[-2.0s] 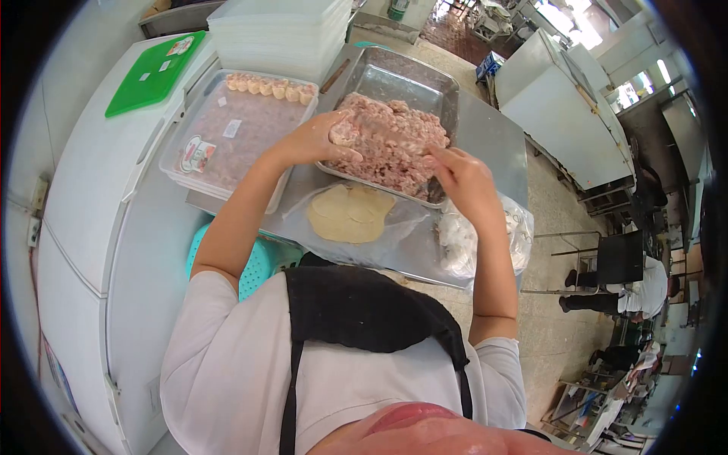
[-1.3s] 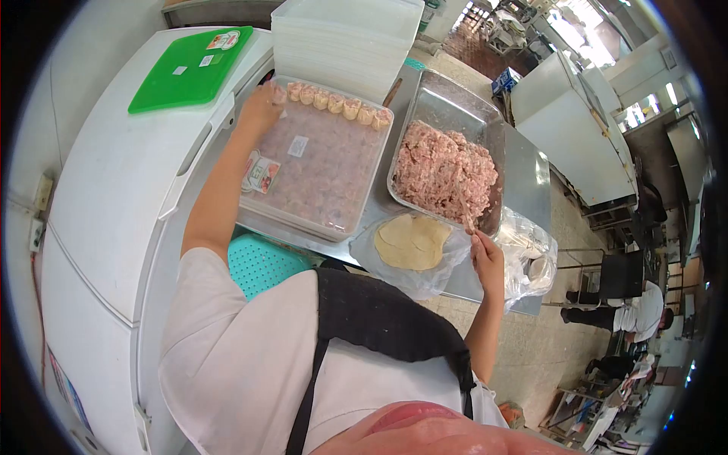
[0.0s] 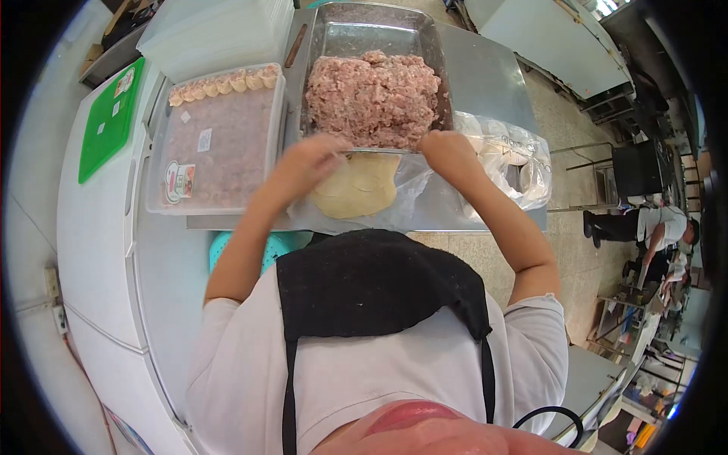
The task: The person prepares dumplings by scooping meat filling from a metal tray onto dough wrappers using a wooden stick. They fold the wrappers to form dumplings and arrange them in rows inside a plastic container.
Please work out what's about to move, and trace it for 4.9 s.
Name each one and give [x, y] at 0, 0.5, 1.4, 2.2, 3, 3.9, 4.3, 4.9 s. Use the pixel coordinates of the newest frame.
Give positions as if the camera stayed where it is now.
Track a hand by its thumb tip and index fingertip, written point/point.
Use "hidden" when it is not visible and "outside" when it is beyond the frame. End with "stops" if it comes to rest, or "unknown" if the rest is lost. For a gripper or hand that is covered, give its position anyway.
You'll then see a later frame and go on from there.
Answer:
wooden spreading stick: [407, 142] [421, 145] [422, 115] [426, 117] [439, 111] [412, 99] [416, 102] [465, 138]
torn dough wrapper: hidden hidden [356, 127] [363, 101] [383, 108] [387, 113] [393, 120] [422, 155]
round dough wrapper: hidden hidden [361, 128] [359, 102] [393, 110] [371, 110] [366, 117] [393, 156]
left hand: [341, 158]/[346, 145] [363, 173]/[362, 165] [358, 105]/[365, 102] [356, 92]/[364, 89] [384, 90]/[387, 79] [368, 103]/[361, 96] [371, 101]/[383, 90] [405, 163]/[404, 153]
right hand: [435, 143]/[438, 144] [432, 143]/[439, 147] [425, 113]/[417, 128] [430, 110]/[415, 121] [444, 107]/[429, 113] [402, 111]/[394, 105] [404, 115]/[398, 112] [458, 149]/[454, 144]

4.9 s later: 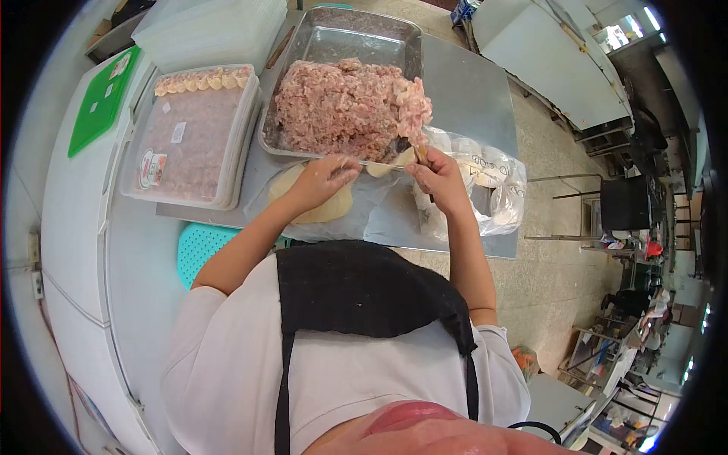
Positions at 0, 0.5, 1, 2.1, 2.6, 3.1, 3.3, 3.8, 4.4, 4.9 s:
wooden spreading stick: [419, 152] [433, 169] [421, 157] [379, 151] [394, 162] [373, 150] [374, 142] [358, 143] [316, 150] [324, 138]
torn dough wrapper: [382, 167] [408, 188] [401, 196] stops
round dough wrapper: [345, 166] [330, 183] [333, 180] [319, 182] [284, 179] [288, 177] [296, 159] [293, 182] hidden hidden
dumpling wrapper with meat filling: hidden hidden hidden hidden hidden hidden hidden hidden [268, 148] [282, 129]
dumpling wrapper with meat filling: hidden hidden hidden hidden hidden hidden hidden hidden [297, 165] [311, 155]
left hand: [355, 174]/[357, 164] [332, 181]/[330, 170] [320, 186]/[313, 171] [328, 183]/[326, 168] [267, 177]/[280, 158] [306, 179]/[309, 164] [280, 147]/[293, 138] [304, 200]/[312, 183] [253, 132]/[276, 120] [254, 111]/[283, 103]
right hand: [409, 164]/[407, 158] [429, 181]/[433, 182] [418, 166]/[420, 167] [371, 162]/[378, 166] [392, 173]/[395, 175] [372, 159]/[372, 163] [371, 144]/[370, 155] [358, 140]/[355, 154] [305, 163]/[311, 167] [330, 148]/[334, 164]

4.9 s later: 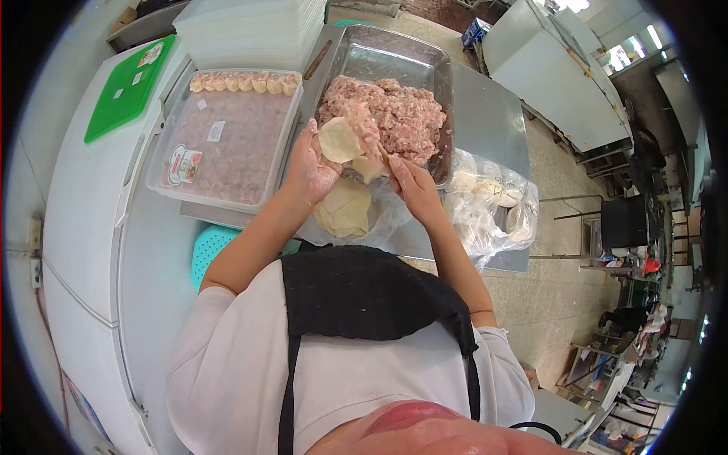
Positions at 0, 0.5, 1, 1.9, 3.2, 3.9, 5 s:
wooden spreading stick: [382, 152] [398, 146] [465, 135] [434, 145] [374, 153] [408, 154] [437, 151]
dumpling wrapper with meat filling: [339, 140] [351, 125] [374, 108] [377, 125] [247, 108] [285, 95] [286, 98]
dumpling wrapper with meat filling: [369, 167] [423, 149] [455, 153] [452, 147] [360, 168] [408, 178] [444, 174]
left hand: [312, 118]/[341, 115] [320, 101]/[358, 101] [391, 104]/[394, 92] [405, 137]/[392, 110] [248, 127]/[241, 95] [284, 101]/[286, 79] [383, 152]/[383, 143]
right hand: [388, 163]/[389, 178] [431, 165]/[429, 155] [479, 149]/[471, 140] [463, 156]/[462, 151] [380, 167]/[380, 171] [426, 181]/[425, 171] [463, 170]/[453, 164]

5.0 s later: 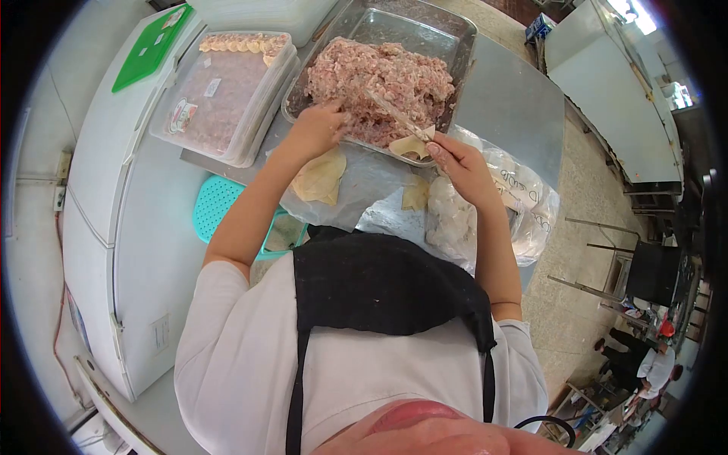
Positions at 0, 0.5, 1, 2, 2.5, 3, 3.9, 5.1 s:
wooden spreading stick: [404, 118] [366, 97] [399, 150] [368, 97] [407, 149] [404, 117] [409, 115] [351, 121]
dumpling wrapper with meat filling: [409, 147] [349, 124] [291, 94] [334, 86] [299, 80] [335, 109] [350, 118] [244, 62]
left hand: [350, 116]/[353, 107] [339, 105]/[337, 101] [275, 77]/[288, 69] [285, 60]/[326, 56] [309, 85]/[302, 60] [356, 123]/[345, 101] [365, 137]/[367, 113] [243, 70]/[246, 48]
right hand: [432, 146]/[427, 138] [397, 112]/[397, 128] [413, 153]/[426, 161] [404, 115]/[403, 101] [428, 153]/[440, 160] [438, 121]/[434, 112] [443, 127]/[437, 112] [356, 150]/[364, 140]

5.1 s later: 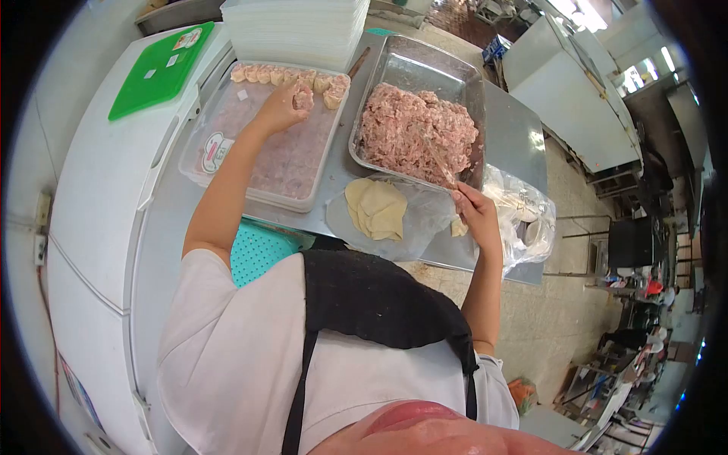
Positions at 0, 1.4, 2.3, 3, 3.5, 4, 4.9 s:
wooden spreading stick: [442, 167] [464, 174] [417, 161] [399, 169] [426, 152] [455, 158] [450, 166]
dumpling wrapper with meat filling: [303, 99] [318, 95] stops
dumpling wrapper with meat filling: hidden [395, 200] [395, 195] [376, 195] [401, 136] [421, 143] [420, 148]
left hand: [310, 107]/[309, 83] [399, 209]/[398, 204] [390, 197]/[397, 190] [371, 185]/[376, 181] [363, 115]/[389, 115] [392, 116]/[412, 119] [431, 167]/[436, 137]
right hand: [453, 192]/[451, 182] [478, 175]/[479, 178] [432, 162]/[436, 164] [413, 163]/[422, 166] [441, 164]/[435, 157] [487, 174]/[482, 160] [466, 176]/[461, 166]

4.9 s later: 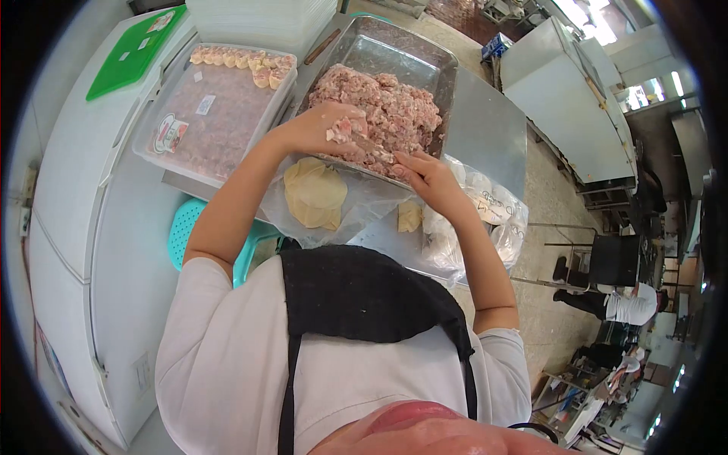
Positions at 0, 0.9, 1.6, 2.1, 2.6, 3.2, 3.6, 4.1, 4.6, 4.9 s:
wooden spreading stick: [381, 152] [426, 165] [417, 164] [341, 121] [358, 147] [421, 171] [424, 175] [405, 159] [386, 154] [375, 165]
dumpling wrapper with meat filling: [340, 131] [365, 128] [355, 123] [292, 110] [242, 80] [252, 77] stops
round dough wrapper: hidden hidden hidden hidden hidden [315, 189] [323, 190] [338, 186] [336, 177] [318, 146]
left hand: [356, 153]/[368, 119] [384, 150]/[380, 123] [369, 153]/[369, 135] [300, 126]/[297, 105] [239, 89]/[239, 72] [259, 83]/[265, 56] [334, 197]/[335, 185] [331, 167]/[330, 164] [331, 155]/[334, 154] [312, 110]/[324, 111]
right hand: [399, 164]/[397, 153] [450, 175]/[450, 168] [438, 170]/[439, 165] [371, 143]/[372, 127] [373, 174]/[378, 167] [442, 171]/[453, 182] [446, 177]/[450, 182] [422, 161]/[427, 170] [401, 160]/[405, 169] [388, 169]/[396, 174]

